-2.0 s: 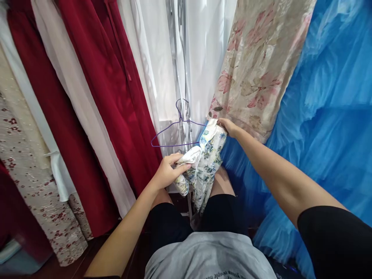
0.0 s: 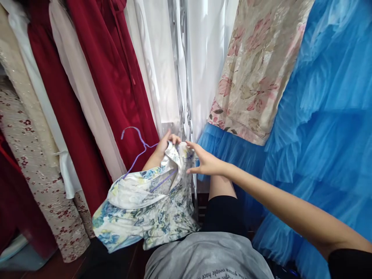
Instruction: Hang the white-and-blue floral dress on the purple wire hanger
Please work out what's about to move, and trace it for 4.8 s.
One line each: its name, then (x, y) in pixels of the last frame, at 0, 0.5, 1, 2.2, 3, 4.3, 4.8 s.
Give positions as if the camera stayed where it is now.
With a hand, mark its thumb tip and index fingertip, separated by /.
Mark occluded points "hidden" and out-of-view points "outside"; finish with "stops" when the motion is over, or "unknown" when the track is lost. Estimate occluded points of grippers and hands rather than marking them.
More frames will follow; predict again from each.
white-and-blue floral dress: (152, 208) (161, 207) (187, 160) (191, 168) (195, 166) (195, 166) (194, 169)
purple wire hanger: (148, 155) (170, 157) (193, 113) (195, 126) stops
left hand: (169, 126)/(172, 143) (200, 138)/(203, 141) unknown
right hand: (188, 173)/(184, 143) (204, 160)/(204, 149) (220, 130)/(228, 125) (195, 177)/(199, 183) (204, 155)/(205, 160) (199, 133)/(200, 136) (195, 149)/(197, 153)

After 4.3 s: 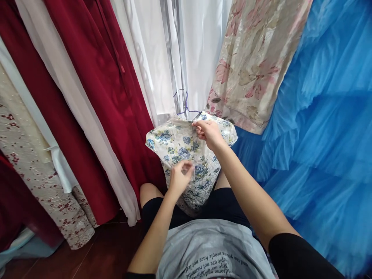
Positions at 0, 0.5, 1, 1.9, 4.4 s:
white-and-blue floral dress: (192, 157) (190, 160) (196, 159) (209, 171) (187, 161)
left hand: (194, 166)/(193, 163) (165, 110)/(168, 113) (162, 155)/(162, 153) (201, 155)/(203, 155) (161, 120)/(162, 123)
right hand: (194, 123)/(196, 126) (192, 140)/(194, 143) (204, 153)/(203, 156) (206, 152)/(195, 159) (220, 124)/(220, 129)

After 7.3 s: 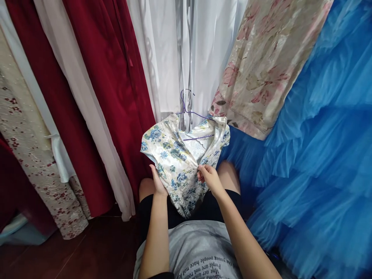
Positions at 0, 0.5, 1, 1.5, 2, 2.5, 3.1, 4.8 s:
white-and-blue floral dress: (185, 164) (187, 156) (187, 159) (189, 161) (188, 155) (196, 162) (196, 178) (183, 149)
left hand: (159, 162)/(170, 156) (194, 177)/(192, 172) (192, 181)/(193, 181) (185, 152)/(186, 146) (152, 115)/(155, 119) (176, 151)/(177, 153) (208, 156)/(209, 161) (148, 119)/(149, 118)
right hand: (198, 165)/(199, 172) (196, 172)/(199, 180) (187, 135)/(188, 142) (190, 128)/(190, 133) (194, 144)/(195, 149) (204, 158)/(204, 163) (195, 170)/(194, 167) (206, 120)/(206, 123)

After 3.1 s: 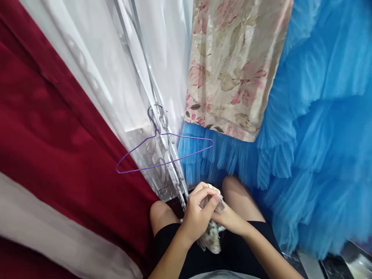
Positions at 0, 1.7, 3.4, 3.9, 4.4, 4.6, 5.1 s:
white-and-blue floral dress: (212, 231) (177, 188) outside (177, 195) (186, 199) stops
purple wire hanger: (162, 146) (162, 146) (140, 234) (171, 129) (170, 150) stops
left hand: (216, 195)/(219, 199) (112, 161)/(113, 159) (203, 164)/(197, 167) (158, 232)/(163, 216) (183, 231)/(179, 224) (189, 231)/(186, 220) (169, 242)/(156, 242)
right hand: (203, 213)/(198, 204) (194, 141)/(193, 143) unknown

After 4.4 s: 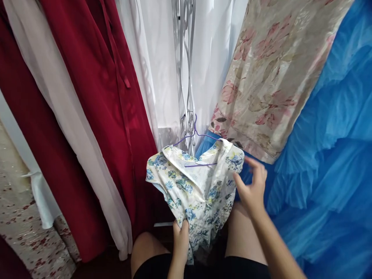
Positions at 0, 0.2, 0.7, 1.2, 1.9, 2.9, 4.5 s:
white-and-blue floral dress: (195, 194) (195, 192) (194, 190) (198, 187) (201, 181) (208, 190) (226, 234)
left hand: (187, 217)/(184, 212) (192, 217)/(190, 211) (176, 218)/(165, 214) (204, 217)/(206, 225) (201, 179)/(202, 168) (168, 191)/(169, 190) (191, 236)/(180, 230)
right hand: (233, 174)/(237, 164) (204, 199)/(206, 209) (209, 203)/(213, 217) (205, 200)/(209, 213) (205, 156)/(203, 163) (228, 193)/(230, 198) (255, 232)/(240, 229)

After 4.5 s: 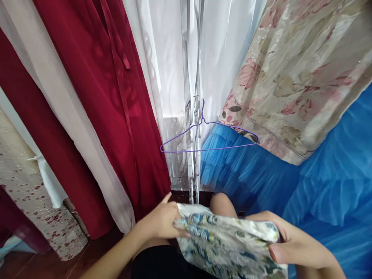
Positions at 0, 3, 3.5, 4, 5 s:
white-and-blue floral dress: (228, 244) hidden hidden (187, 193) (187, 184)
purple wire hanger: (206, 133) hidden hidden (191, 137) (191, 137)
right hand: (267, 253)/(247, 242) outside/(218, 217) (224, 263)/(209, 236) (198, 208)/(200, 216) (199, 209)/(202, 219)

